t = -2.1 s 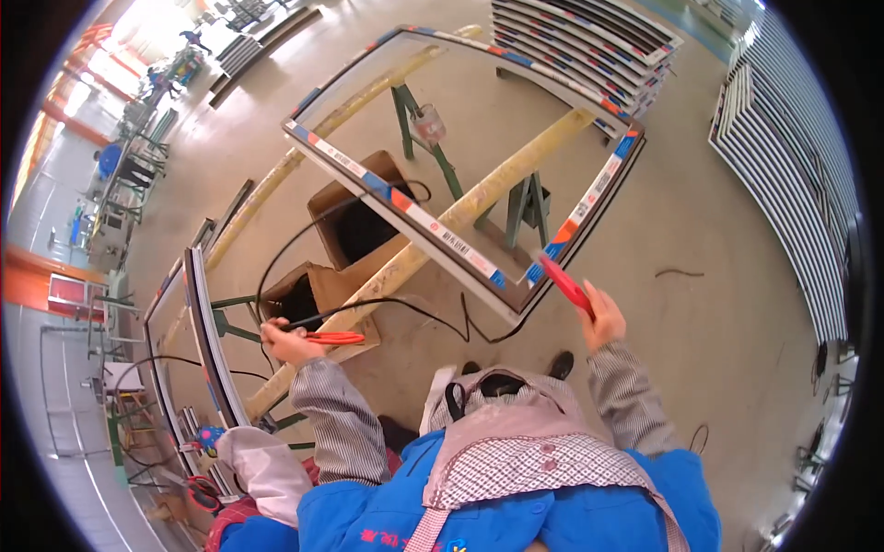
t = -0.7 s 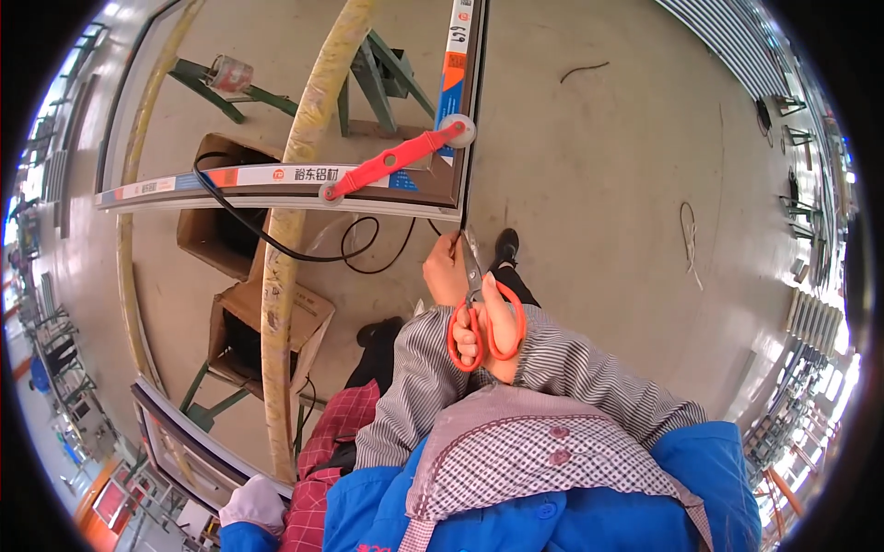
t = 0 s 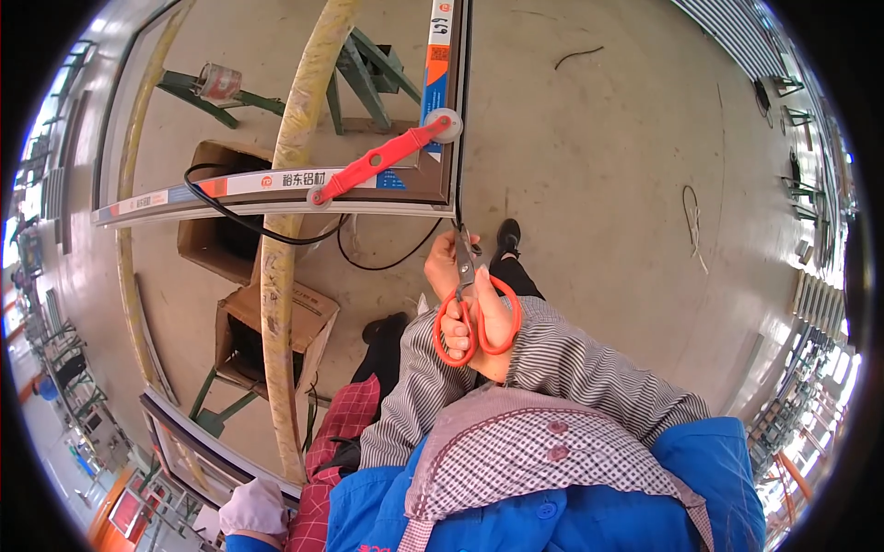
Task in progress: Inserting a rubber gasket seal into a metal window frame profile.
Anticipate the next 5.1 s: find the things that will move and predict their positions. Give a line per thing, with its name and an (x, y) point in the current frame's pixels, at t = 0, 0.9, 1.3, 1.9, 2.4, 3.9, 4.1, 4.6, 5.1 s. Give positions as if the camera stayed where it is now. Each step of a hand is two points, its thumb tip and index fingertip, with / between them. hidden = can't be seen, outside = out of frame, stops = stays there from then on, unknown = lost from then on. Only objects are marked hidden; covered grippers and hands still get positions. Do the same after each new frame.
orange-handled scissors: (472, 295) (530, 282) (513, 280) (502, 274) (506, 279) (477, 273) (483, 282) (479, 282) (400, 265)
left hand: (468, 249)/(466, 238) (469, 234)/(469, 229) (466, 231)/(464, 225) (462, 232)/(461, 224) (465, 228)/(463, 223) (445, 214)/(447, 223) (454, 213)/(454, 223) (456, 214)/(456, 222) (427, 224)/(415, 223)
right hand: (486, 264)/(457, 315) (521, 298)/(530, 318) (509, 274)/(519, 320) (491, 265)/(511, 308) (495, 293)/(518, 295) (458, 197)/(468, 204) (459, 188)/(466, 195) (471, 201)/(475, 209) (458, 215)/(459, 224)

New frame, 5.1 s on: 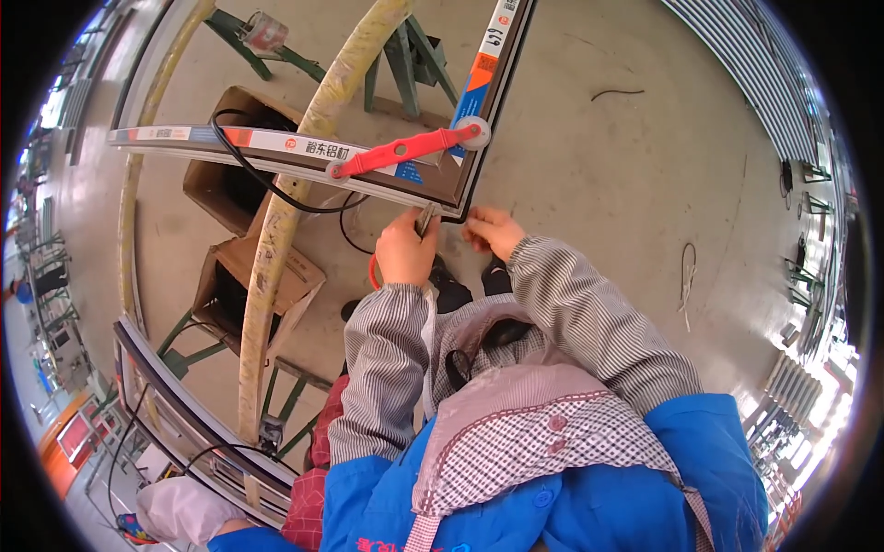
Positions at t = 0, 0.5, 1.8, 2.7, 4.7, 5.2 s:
red seal roller tool: (406, 149) (406, 149) (406, 149) (493, 219) hidden (393, 194)
orange-handled scissors: (398, 253) (411, 222) (444, 267) (339, 264) (169, 349) (174, 189)
black rubber gasket strip: (343, 211) (343, 209) (326, 218) (278, 229) (119, 336) (124, 159)
left hand: (433, 220)/(422, 217) (434, 211)/(420, 207) (411, 211)/(423, 220) (283, 224)/(289, 219) (118, 355)/(115, 320) (145, 151)/(151, 148)
right hand: (464, 218)/(463, 227) (454, 213)/(458, 226) (481, 202)/(475, 182) (524, 232)/(489, 219) unknown

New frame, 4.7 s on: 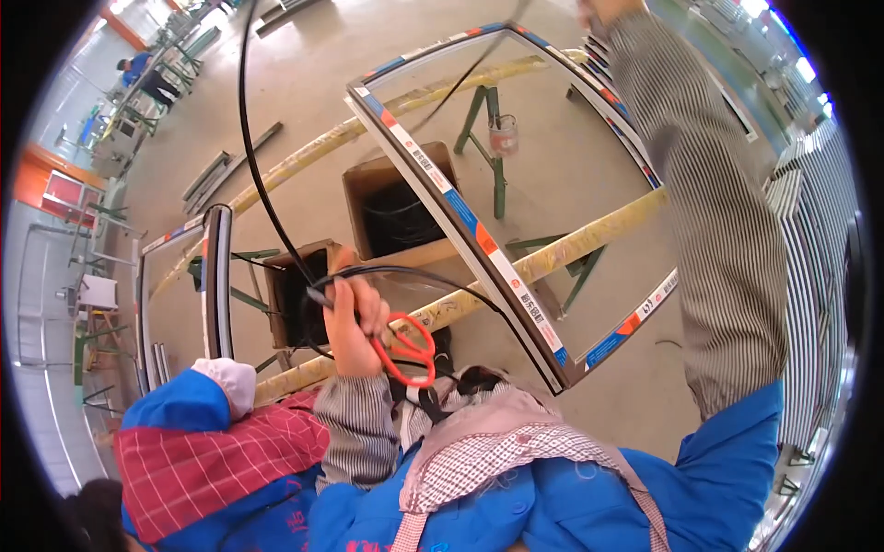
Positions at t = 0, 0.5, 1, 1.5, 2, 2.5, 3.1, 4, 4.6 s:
red seal roller tool: hidden (557, 366) (541, 332) (475, 211) (413, 47) (420, 127) (435, 160) (415, 133) (592, 479)
orange-handled scissors: (385, 337) (405, 189) (389, 159) (346, 88) (303, 49) (332, 69) (341, 83) (353, 182) (467, 361)
black rubber gasket strip: (338, 276) (412, 140) (416, 139) (370, 79) (380, 52) (379, 52) (373, 48) (402, 83) (402, 83)
left hand: (323, 286)/(338, 257) (412, 136)/(415, 139) (394, 111)/(394, 116) (339, 53)/(345, 57) (316, 3)/(319, 12) (327, 32)/(330, 38) (339, 45)/(342, 45) (355, 129)/(361, 124) (491, 305)/(491, 312)
right hand: outside (563, 377)/(552, 351) (545, 327)/(526, 298) (464, 193)/(445, 182) (393, 56)/(394, 48) (400, 121)/(392, 115) (419, 147)/(410, 137) (405, 117)/(403, 114) (593, 501)/(600, 481)

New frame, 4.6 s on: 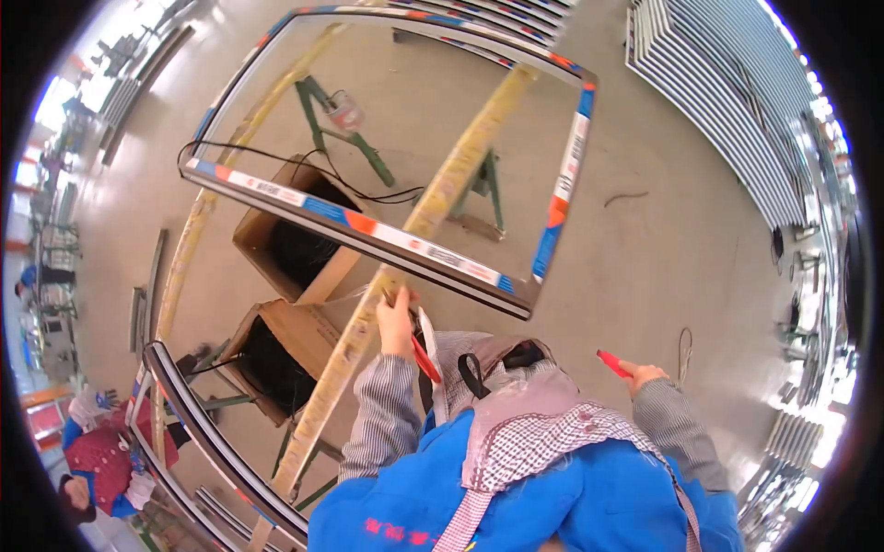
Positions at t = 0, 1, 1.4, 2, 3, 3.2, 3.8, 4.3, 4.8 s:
red seal roller tool: (616, 366) (675, 324) (670, 297) (679, 169) outside outside outside outside (187, 66)
orange-handled scissors: (418, 352) (422, 293) (510, 218) (643, 102) outside outside outside outside (254, 13)
left hand: (402, 289)/(408, 295) (432, 286)/(423, 294) (425, 296)/(416, 306) (609, 56)/(617, 65) outside outside outside (277, 1)/outside (225, 33)/(225, 40)
right hand: (631, 386)/(624, 364) (681, 337)/(679, 324) (673, 306)/(672, 296) (681, 182)/(681, 175) outside/(618, 1) outside outside outside (200, 61)/(198, 62)

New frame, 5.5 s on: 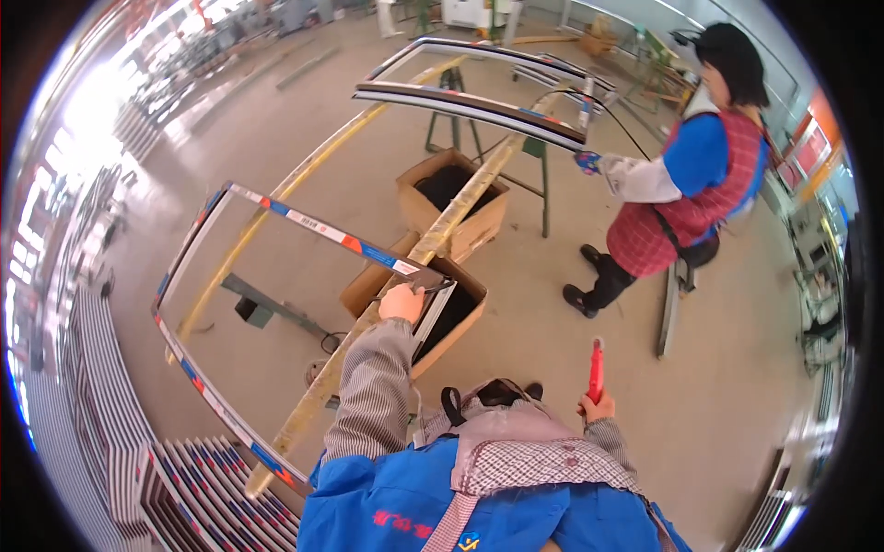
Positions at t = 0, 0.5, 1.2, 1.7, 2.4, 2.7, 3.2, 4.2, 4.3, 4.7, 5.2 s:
red seal roller tool: (597, 374) (511, 254) (427, 235) stops
orange-handled scissors: (418, 282) (399, 388) (415, 461) (431, 521) (485, 441) (479, 362) (514, 384) (520, 365) (510, 367) (502, 370) (500, 369)
black rubber gasket strip: (398, 292) (398, 292) (485, 330) (466, 481) (356, 482) (388, 461) (408, 445) (399, 437) (396, 435) (385, 447) (388, 445)
left hand: (421, 288)/(409, 293) (408, 354)/(393, 359) (514, 352)/(507, 345) outside/(359, 542) (453, 417)/(444, 412) (477, 355)/(470, 351) (484, 352)/(486, 353) (468, 357)/(465, 349) (472, 350)/(471, 342) (478, 348)/(480, 339) (481, 345)/(481, 340)
right hand: (584, 395)/(587, 393) (524, 267)/(524, 261) (430, 291)/(424, 293) (537, 398)/(524, 416) (480, 332)/(480, 335) (467, 325)/(470, 328) (464, 334)/(469, 342) (515, 360)/(529, 383) (504, 356)/(522, 386) (499, 351)/(507, 387) (496, 354)/(509, 385)

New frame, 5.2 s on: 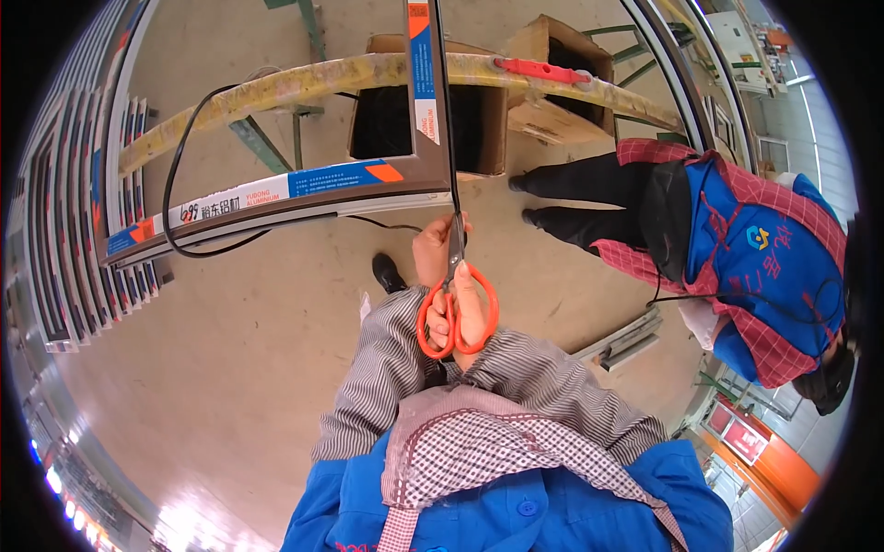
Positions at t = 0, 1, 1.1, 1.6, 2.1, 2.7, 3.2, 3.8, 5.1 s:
orange-handled scissors: (456, 283) (517, 254) (514, 253) (508, 249) (509, 245) (498, 261) (474, 254) (482, 247) (381, 239)
black rubber gasket strip: (249, 240) (278, 241) (277, 245) (273, 239) (283, 248) (276, 240) (282, 246) (276, 242) (236, 252)
left hand: (458, 224)/(462, 217) (463, 217)/(458, 203) (462, 216)/(458, 203) (459, 214)/(455, 203) (461, 213)/(456, 203) (442, 239)/(455, 224) (432, 217)/(435, 208) (441, 195)/(444, 204) (410, 209)/(394, 211)
right hand: (471, 263)/(445, 309) (510, 262)/(526, 286) (506, 258)/(524, 284) (500, 252)/(524, 276) (503, 252)/(529, 272) (508, 265)/(504, 244) (443, 173)/(460, 183) (452, 175)/(457, 186) (416, 205)/(423, 207)

